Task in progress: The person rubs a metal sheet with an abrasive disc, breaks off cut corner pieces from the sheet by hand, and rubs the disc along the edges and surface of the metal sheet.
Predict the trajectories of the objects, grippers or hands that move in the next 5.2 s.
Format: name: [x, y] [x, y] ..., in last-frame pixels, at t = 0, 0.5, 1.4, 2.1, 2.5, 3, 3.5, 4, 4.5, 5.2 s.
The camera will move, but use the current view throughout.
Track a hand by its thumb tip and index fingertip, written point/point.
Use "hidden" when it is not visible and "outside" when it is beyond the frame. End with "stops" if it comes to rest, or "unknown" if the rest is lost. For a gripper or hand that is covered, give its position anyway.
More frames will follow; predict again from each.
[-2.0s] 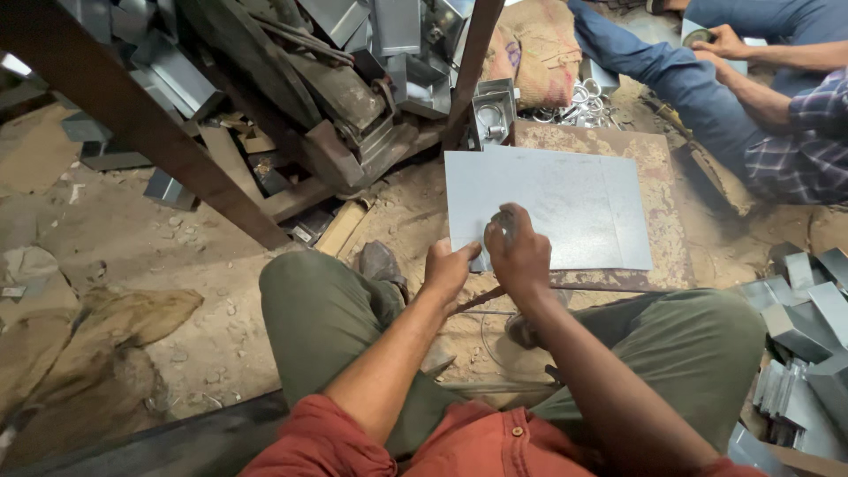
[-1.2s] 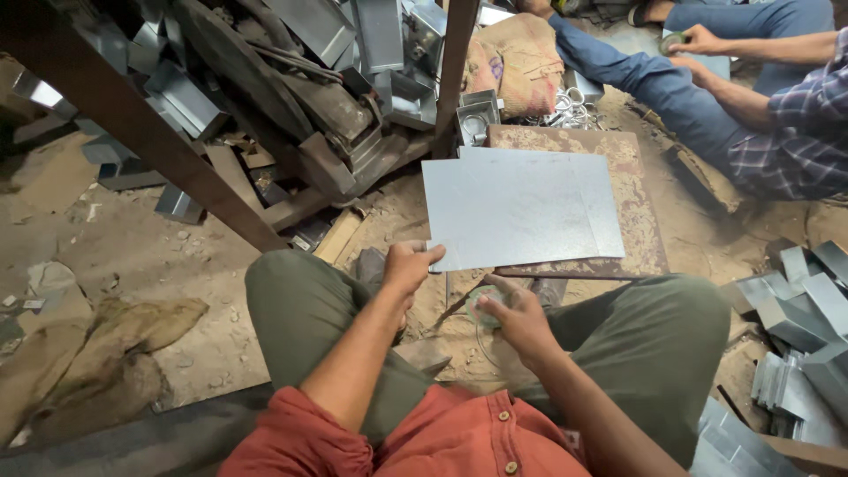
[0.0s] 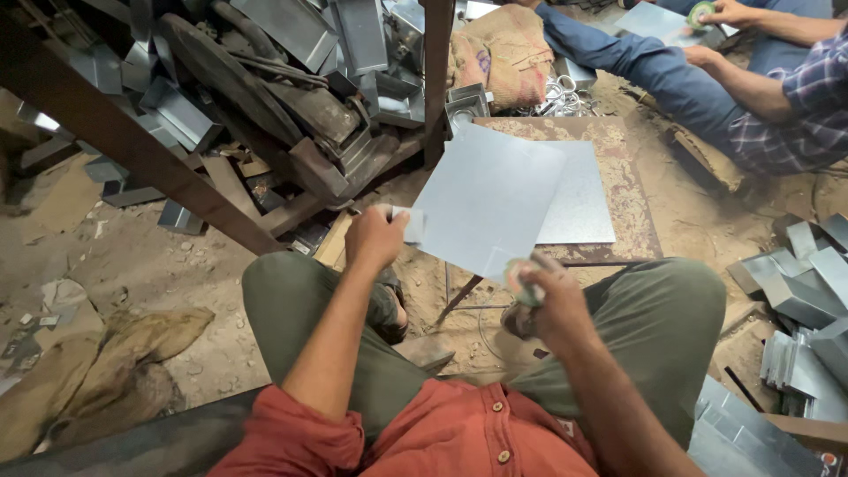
round abrasive disc: [525, 281] [589, 244] [574, 248] [566, 246] stops
left hand: [409, 215]/[401, 220] [417, 232]/[413, 236] [433, 246]/[426, 252] [440, 252]/[433, 252] [441, 251]/[435, 251] [441, 252]/[435, 252] [438, 251]/[434, 252] [455, 287]/[437, 224] [454, 277]/[441, 240] [454, 278]/[442, 241]
right hand: [519, 286]/[515, 264] [596, 236]/[613, 214] [581, 241]/[585, 224] [572, 239]/[576, 223] stops

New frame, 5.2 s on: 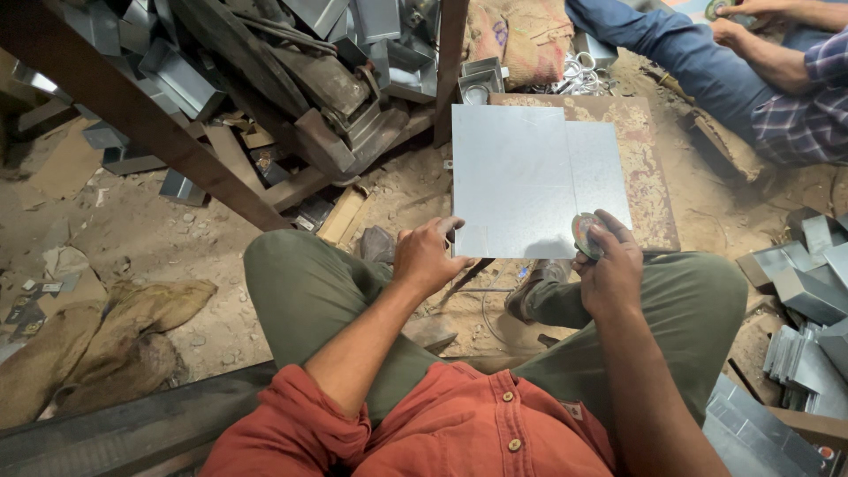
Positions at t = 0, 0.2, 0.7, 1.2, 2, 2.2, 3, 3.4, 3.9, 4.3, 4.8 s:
round abrasive disc: [588, 235] [588, 234] [589, 235] [589, 234] [586, 235] [586, 234] [586, 235] [586, 235] [585, 235] [531, 234] [514, 227]
left hand: [472, 262]/[460, 224] [472, 261]/[460, 223] [473, 266]/[452, 231] [466, 260]/[446, 259] [481, 263]/[470, 223] [482, 264]/[471, 226] [481, 262]/[470, 222] [477, 265]/[453, 212] [475, 259]/[452, 249] [474, 260]/[449, 257] [474, 259]/[451, 258]
right hand: [595, 227]/[596, 211] [596, 227]/[597, 210] [597, 227]/[598, 211] [596, 227]/[597, 209] [595, 228]/[595, 210] [594, 227]/[596, 209] [593, 227]/[596, 209] [595, 227]/[596, 211] [592, 226]/[593, 208] [526, 235]/[547, 206] [504, 226]/[520, 199]

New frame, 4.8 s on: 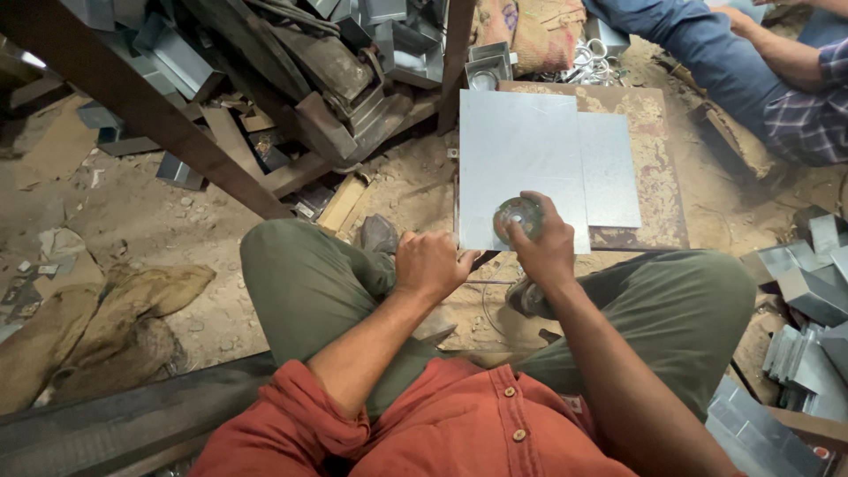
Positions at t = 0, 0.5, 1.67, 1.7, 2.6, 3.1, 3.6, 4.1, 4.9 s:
left hand: [478, 254]/[453, 251] [472, 258]/[443, 253] [476, 225]/[475, 238] [476, 225]/[475, 238] [476, 225]/[474, 238] [476, 224]/[479, 231] [472, 227]/[475, 238] stops
right hand: [509, 221]/[526, 193] [523, 213]/[543, 189] [517, 214]/[534, 190] [517, 214]/[534, 190] [506, 234]/[513, 226] [501, 223]/[511, 218] [511, 224]/[524, 194] [499, 229]/[517, 193] [496, 229]/[514, 194]

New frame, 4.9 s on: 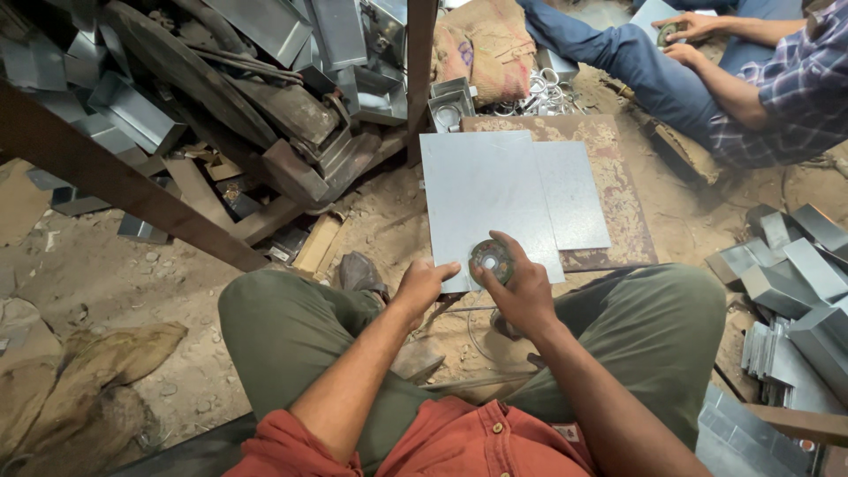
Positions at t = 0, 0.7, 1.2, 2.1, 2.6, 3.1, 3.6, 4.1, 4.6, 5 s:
round abrasive disc: [490, 262] [496, 261] [496, 261] [513, 267] [578, 244] [519, 256] [526, 256] stops
left hand: [456, 265]/[462, 275] [457, 264]/[463, 271] [453, 263]/[462, 275] [457, 301]/[438, 238] [457, 297]/[448, 255] [461, 295]/[449, 256] [467, 304]/[440, 243] [461, 303]/[434, 295] [463, 294]/[434, 297] [463, 294]/[433, 296]
right hand: [479, 268]/[493, 232] [486, 262]/[502, 226] [487, 264]/[501, 228] [523, 266]/[504, 236] [572, 246]/[605, 216] [511, 253]/[525, 222] [519, 252]/[531, 223] [524, 253]/[535, 224] stops

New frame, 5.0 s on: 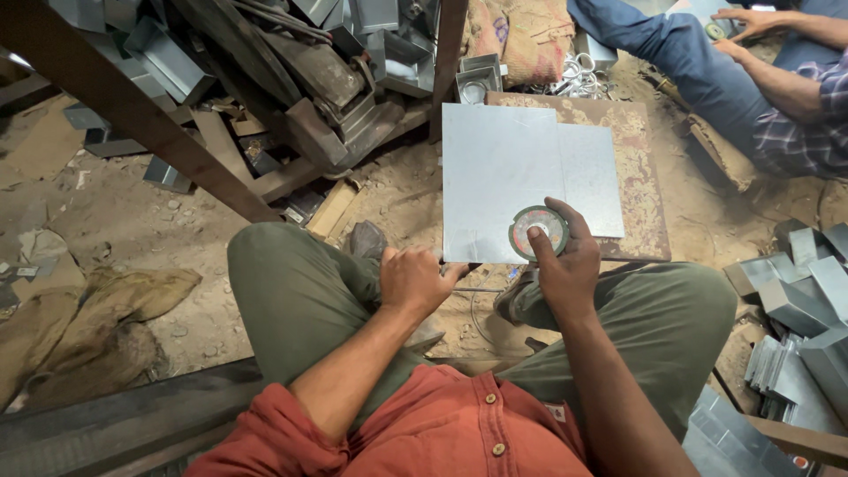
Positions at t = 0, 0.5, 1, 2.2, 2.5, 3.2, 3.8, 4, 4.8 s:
round abrasive disc: [538, 233] [537, 234] [510, 246] [510, 240] [514, 236] [507, 234] [495, 224] stops
left hand: [466, 266]/[436, 266] [470, 270]/[435, 269] [474, 269]/[435, 269] [446, 272]/[432, 271] [430, 233]/[439, 234] [463, 235]/[463, 260] stops
right hand: [533, 230]/[548, 203] [532, 230]/[547, 202] [501, 244]/[512, 215] [501, 236]/[516, 208] [506, 231]/[523, 205] [499, 231]/[520, 203] [487, 222]/[503, 194] [479, 222]/[492, 196] [484, 223]/[495, 195]

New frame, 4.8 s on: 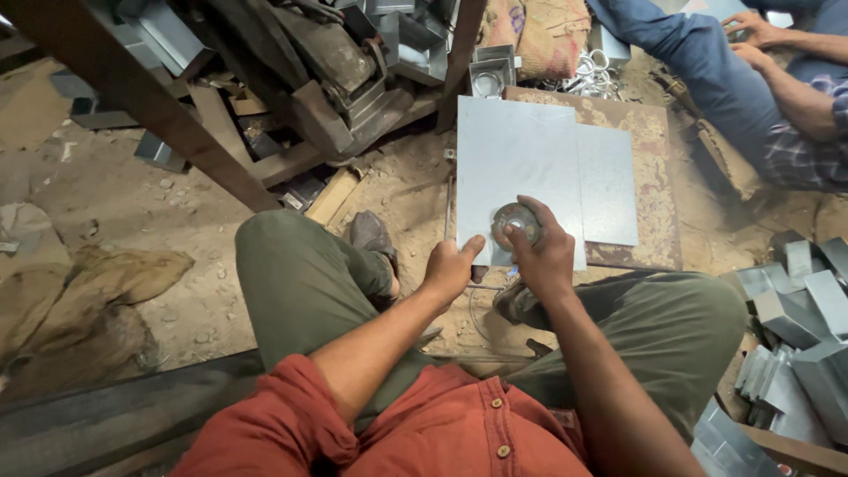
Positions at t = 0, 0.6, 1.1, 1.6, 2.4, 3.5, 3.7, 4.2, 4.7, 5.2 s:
round abrasive disc: [515, 228] [512, 235] [503, 255] [500, 255] [507, 231] [512, 237] stops
left hand: [481, 238]/[480, 259] [485, 243]/[484, 255] [478, 239]/[481, 245] [476, 239]/[482, 242] [478, 239]/[486, 242] [484, 239]/[492, 242] [485, 239]/[494, 243] [484, 238]/[488, 244] [486, 238]/[495, 242] [485, 237]/[496, 240]
right hand: [508, 229]/[521, 200] [499, 236]/[520, 209] [492, 259]/[509, 229] [490, 257]/[504, 229] [500, 227]/[510, 203] [506, 231]/[517, 208] stops

